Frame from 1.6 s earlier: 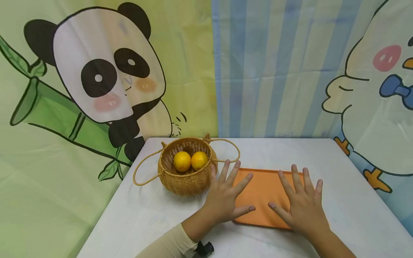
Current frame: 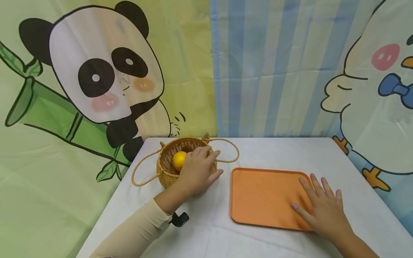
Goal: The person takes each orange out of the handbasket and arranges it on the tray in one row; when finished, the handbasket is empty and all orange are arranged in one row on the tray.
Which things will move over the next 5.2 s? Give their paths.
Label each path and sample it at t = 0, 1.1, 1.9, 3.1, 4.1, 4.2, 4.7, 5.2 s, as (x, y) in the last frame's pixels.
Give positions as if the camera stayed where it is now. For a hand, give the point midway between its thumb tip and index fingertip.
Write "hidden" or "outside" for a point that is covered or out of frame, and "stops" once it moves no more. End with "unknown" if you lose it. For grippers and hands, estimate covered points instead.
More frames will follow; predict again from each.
left hand: (220, 162) (208, 150) (202, 149) (199, 152) (198, 154) (198, 154) (201, 158) (202, 160)
right hand: (295, 192) (298, 199) (297, 205) (298, 207) unknown

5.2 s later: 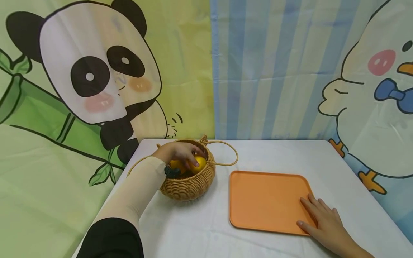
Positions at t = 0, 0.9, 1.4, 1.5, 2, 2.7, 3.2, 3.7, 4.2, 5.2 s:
yellow-orange orange: (197, 164) (199, 164) (199, 164) (199, 164) (199, 165) (197, 160) (192, 150) (198, 142) (207, 142) (236, 148)
left hand: (201, 163) (200, 165) (200, 165) (200, 165) (199, 164) (195, 157) (189, 146) (193, 139) (202, 137) (233, 143)

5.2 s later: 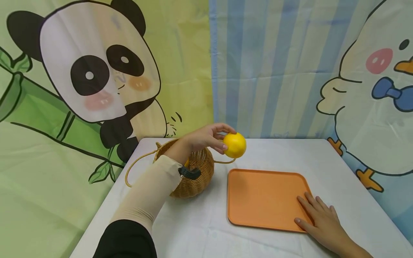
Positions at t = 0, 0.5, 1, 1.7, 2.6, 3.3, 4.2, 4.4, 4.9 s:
yellow-orange orange: (234, 145) (247, 154) (256, 164) (265, 176) (264, 187) (263, 188) (269, 185) (274, 183) (287, 181)
left hand: (231, 141) (244, 150) (254, 161) (263, 174) (263, 185) (263, 188) (273, 185) (277, 183) (290, 181)

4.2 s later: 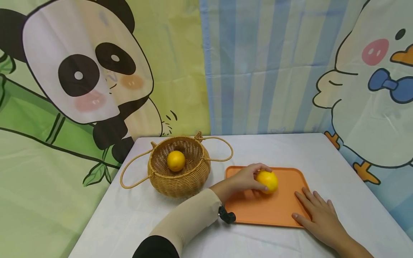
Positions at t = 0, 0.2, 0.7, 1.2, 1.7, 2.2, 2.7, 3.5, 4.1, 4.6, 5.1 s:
yellow-orange orange: (267, 182) (271, 180) (284, 177) (292, 175) (298, 175) stops
left hand: (270, 182) (275, 180) (287, 177) (294, 174) (301, 174) (301, 173) (301, 172) (292, 167) (289, 165) (283, 156) (270, 148)

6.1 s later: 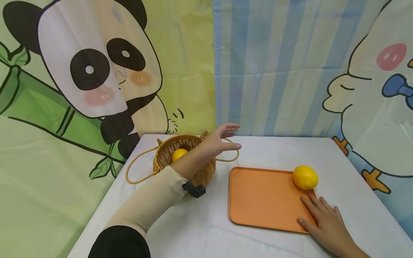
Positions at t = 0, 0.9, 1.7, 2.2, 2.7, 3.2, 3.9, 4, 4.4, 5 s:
yellow-orange orange: (180, 157) (180, 157) (180, 157) (180, 157) (180, 157) (190, 160) (195, 160) stops
left hand: (240, 136) (209, 132) (196, 142) (194, 148) (191, 151) (194, 157) (199, 158) stops

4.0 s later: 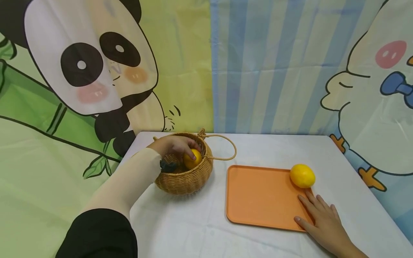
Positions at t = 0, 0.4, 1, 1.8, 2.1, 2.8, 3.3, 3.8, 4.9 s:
yellow-orange orange: (192, 159) (193, 158) (195, 159) (193, 155) (192, 150) (211, 141) (229, 146) (243, 155) (259, 183)
left hand: (196, 157) (196, 157) (197, 157) (195, 152) (193, 146) (210, 137) (228, 141) (242, 150) (261, 181)

